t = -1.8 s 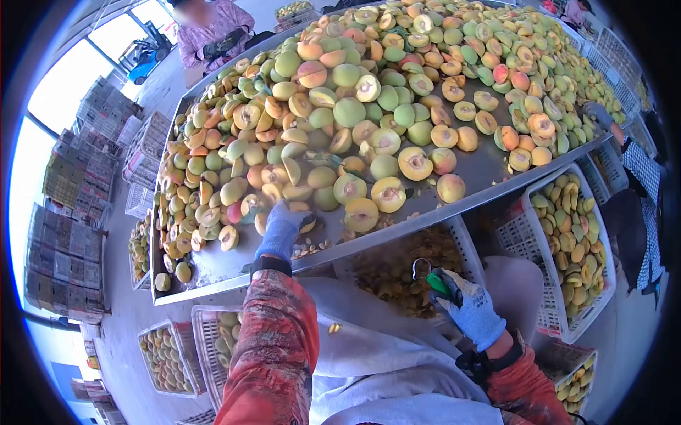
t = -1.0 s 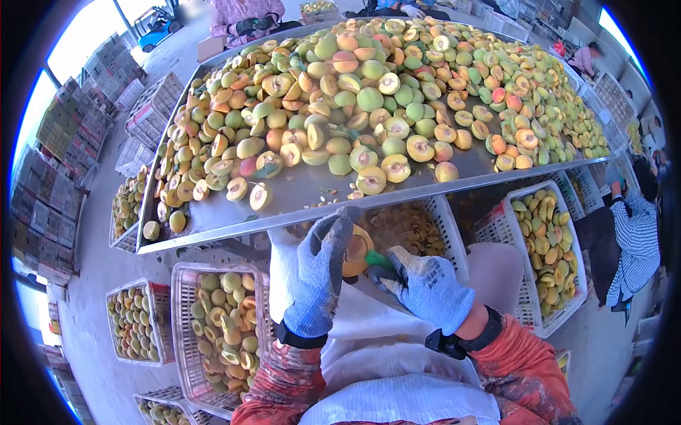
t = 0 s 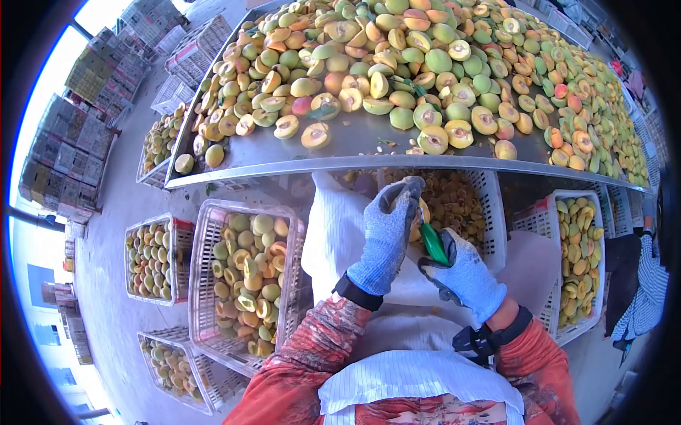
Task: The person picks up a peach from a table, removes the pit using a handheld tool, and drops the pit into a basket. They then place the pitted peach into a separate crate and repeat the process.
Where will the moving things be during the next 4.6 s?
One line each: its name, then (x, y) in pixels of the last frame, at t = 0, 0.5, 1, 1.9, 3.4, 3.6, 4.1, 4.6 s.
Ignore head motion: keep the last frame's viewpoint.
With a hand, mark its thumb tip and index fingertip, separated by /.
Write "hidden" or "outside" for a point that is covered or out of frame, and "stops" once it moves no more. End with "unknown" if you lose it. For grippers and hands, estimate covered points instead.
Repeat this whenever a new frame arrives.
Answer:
green-handled pitting tool: (432, 242) (444, 243) (485, 215) (464, 209) (463, 215) (474, 205) (482, 224) (444, 246)
orange peach half: (418, 217) (417, 216) (376, 183) hidden (271, 296) stops
yellow peach half: (315, 135) (315, 135) (315, 135) (315, 135) (413, 223) (424, 234) (394, 216) (414, 236)
left hand: (413, 193)/(414, 183) (433, 186)/(434, 188) (366, 148)/(394, 151) (268, 243)/(262, 240) (424, 212)/(431, 188) (443, 244)/(444, 210) (391, 191)/(412, 189) (427, 213)/(436, 209)
right hand: (422, 266)/(430, 246) (439, 272)/(433, 263) (486, 229)/(485, 228) (457, 224)/(465, 207) (452, 231)/(469, 195) (454, 225)/(465, 194) (468, 235)/(478, 209) (435, 261)/(450, 243)

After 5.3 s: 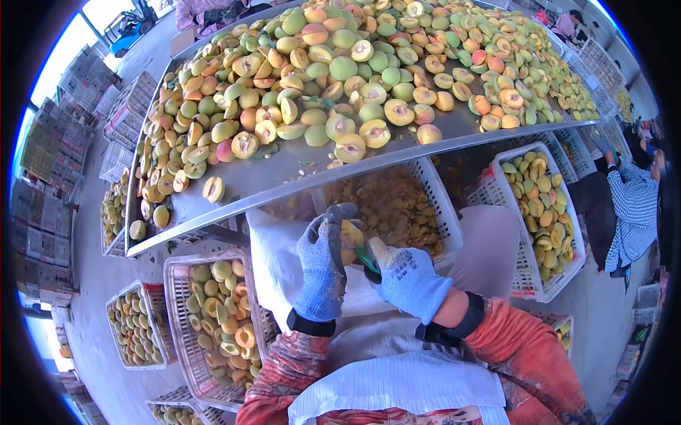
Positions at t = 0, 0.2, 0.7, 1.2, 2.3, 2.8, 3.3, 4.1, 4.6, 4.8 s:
green-handled pitting tool: (366, 258) (366, 267) (375, 255) (400, 227) (372, 223) (331, 240) (340, 257) (362, 273) (419, 221) (410, 216)
yellow peach half: (350, 241) (353, 245) (362, 232) (383, 204) hidden hidden hidden hidden hidden hidden
yellow peach half: (213, 189) (213, 189) (213, 189) (213, 189) (230, 184) (306, 228) (321, 240) (363, 243) hidden hidden
left hand: (336, 215)/(344, 210) (339, 221)/(347, 214) (353, 207)/(363, 205) (385, 180)/(386, 177) (229, 173)/(233, 164) (291, 216)/(290, 199) (297, 218)/(311, 207) (362, 221)/(364, 214) (213, 305)/(208, 301) (245, 208)/(239, 199)
right hand: (373, 275)/(382, 246) (362, 294)/(363, 275) (375, 280)/(370, 268) (403, 246)/(384, 243) (369, 244)/(372, 214) (343, 261)/(342, 225) (334, 278)/(340, 252) (368, 291)/(362, 296) (415, 236)/(428, 220) (407, 233)/(417, 213)

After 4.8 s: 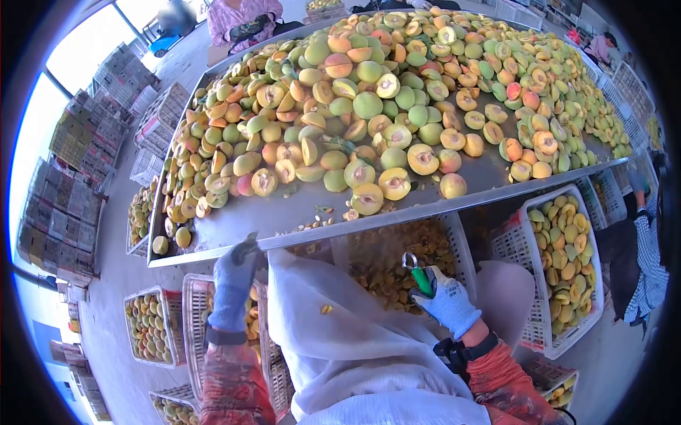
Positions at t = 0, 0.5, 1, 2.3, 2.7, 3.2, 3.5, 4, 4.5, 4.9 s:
green-handled pitting tool: (419, 277) (424, 282) (324, 313) (334, 329) (331, 340) (339, 330) (334, 338) (369, 311) (427, 274) (438, 273)
yellow-green peach half: (367, 199) (346, 202) (292, 296) (295, 323) (297, 323) (318, 303) (319, 314) (306, 266) hidden hidden
green peach half: (360, 174) (360, 174) (360, 174) (360, 174) (360, 174) (360, 174) (360, 174) (360, 174) (360, 174) (374, 173)
left hand: (256, 253)/(252, 243) (354, 197)/(344, 191) (268, 285)/(287, 256) (276, 298)/(303, 288) (292, 313)/(299, 291) (299, 287)/(306, 269) (316, 293)/(326, 284) (284, 240)/(314, 238) (278, 215)/(277, 210) (375, 180)/(364, 151)
right hand: (413, 295)/(427, 274) (418, 299)/(427, 269) (325, 332)/(336, 306) (340, 346)/(341, 325) (326, 357)/(330, 327) (333, 354)/(344, 330) (328, 368)/(334, 351) (367, 350)/(353, 333) (422, 287)/(434, 271) (436, 287)/(446, 275)

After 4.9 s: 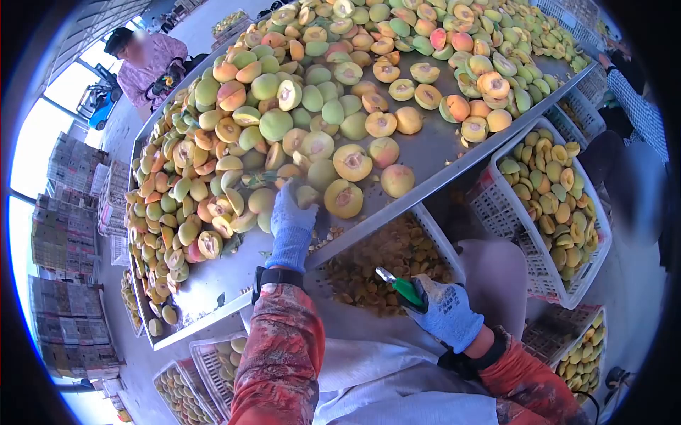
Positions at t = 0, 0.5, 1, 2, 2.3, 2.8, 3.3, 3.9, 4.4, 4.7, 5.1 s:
green-handled pitting tool: (404, 289) (325, 328) (319, 367) (318, 381) (319, 386) (317, 387) (313, 385) (317, 390) (320, 393) (378, 311) (380, 326)
green peach half: (305, 197) (281, 355) (273, 398) (276, 387) (268, 407) (276, 386) (279, 394) (290, 381) (293, 363) (288, 344) (326, 343)
left hand: (311, 203)/(287, 178) (262, 338)/(286, 308) (251, 373)/(278, 356) (256, 361)/(266, 342) (279, 392)/(297, 379) (258, 368)/(259, 345) (264, 372)/(281, 348) (259, 352)/(294, 341) (258, 338)/(291, 317) (258, 319)/(277, 305) (309, 323)/(321, 303)
right hand: (406, 305)/(415, 287) (357, 334)/(336, 309) (351, 379)/(331, 356) (322, 402)/(323, 372) (334, 405)/(330, 376) (325, 408)/(325, 382) (320, 416)/(325, 394) (322, 414)/(325, 397) (320, 420)/(313, 399) (379, 321)/(390, 305) (381, 343)/(386, 317)

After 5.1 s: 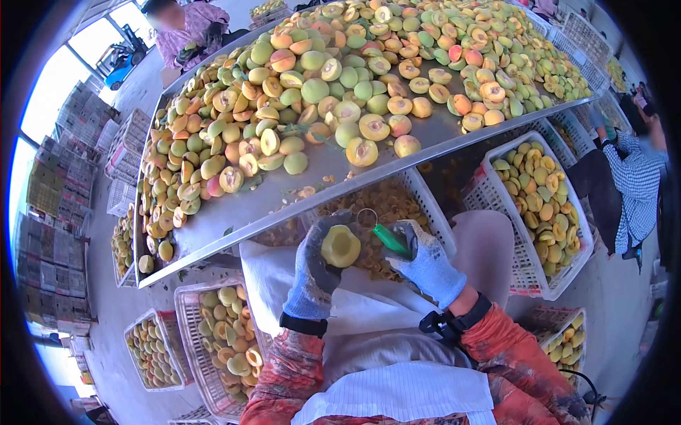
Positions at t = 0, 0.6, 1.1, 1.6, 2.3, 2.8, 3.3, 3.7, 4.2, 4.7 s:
green-handled pitting tool: (388, 238) (346, 280) (367, 255) (402, 248) (364, 249) (340, 287) (341, 283) (333, 299) (338, 287) (366, 280)
green peach half: (340, 245) (332, 254) (264, 267) hidden hidden hidden hidden hidden hidden hidden
large yellow peach half: (362, 152) (362, 152) (362, 152) (362, 152) (308, 233) (309, 280) (300, 276) (300, 288) (306, 274) (285, 267)
left hand: (328, 227)/(339, 216) (308, 231)/(333, 224) (240, 246)/(258, 235) (315, 167)/(308, 163) (283, 215)/(305, 203) (297, 261)/(314, 243) (274, 254)/(306, 238) (293, 275)/(305, 250) (278, 249)/(306, 235) (263, 248)/(276, 231)
right hand: (387, 257)/(394, 230) (361, 296)/(357, 270) (370, 279)/(368, 260) (411, 263)/(411, 239) (365, 271)/(373, 242) (338, 307)/(357, 289) (338, 305)/(359, 284) (332, 322)/(345, 313) (347, 301)/(347, 273) (365, 301)/(381, 278)

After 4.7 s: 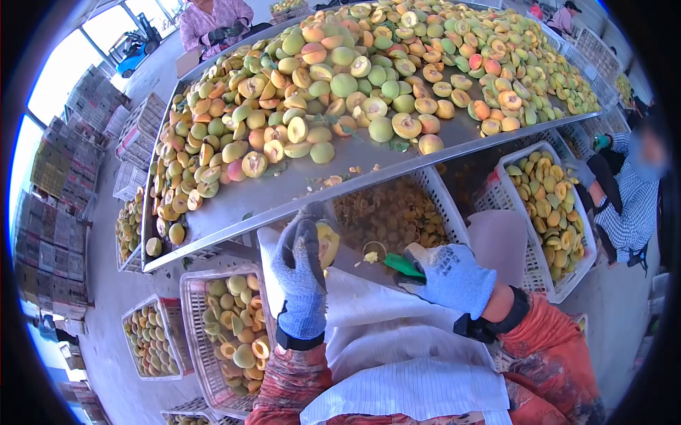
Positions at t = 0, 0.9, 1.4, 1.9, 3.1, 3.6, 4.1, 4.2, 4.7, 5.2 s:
green-handled pitting tool: (400, 263) (384, 253) (377, 271) (369, 275) (442, 207) (395, 220) (377, 252) (406, 230) (436, 224) (400, 216)
large yellow peach half: (326, 244) (356, 239) (354, 243) (352, 239) (368, 194) (376, 203) (322, 233) hidden hidden hidden
green-skinned peach half: (322, 152) (322, 152) (322, 152) (322, 152) (322, 152) (322, 152) (322, 152) (322, 152) (326, 145) (324, 189)
left hand: (305, 223)/(316, 209) (355, 229)/(352, 213) (333, 232)/(331, 213) (332, 222)/(335, 207) (352, 171)/(367, 172) (374, 193)/(374, 175) (305, 216)/(312, 205) (241, 270)/(234, 258) (338, 146)/(312, 140) (330, 185)/(329, 165)
right hand: (399, 284)/(414, 262) (386, 280)/(392, 242) (374, 289)/(386, 265) (364, 305)/(360, 288) (440, 220)/(441, 211) (407, 240)/(407, 209) (375, 272)/(371, 245) (401, 252)/(403, 223) (432, 239)/(440, 215) (401, 235)/(408, 206)

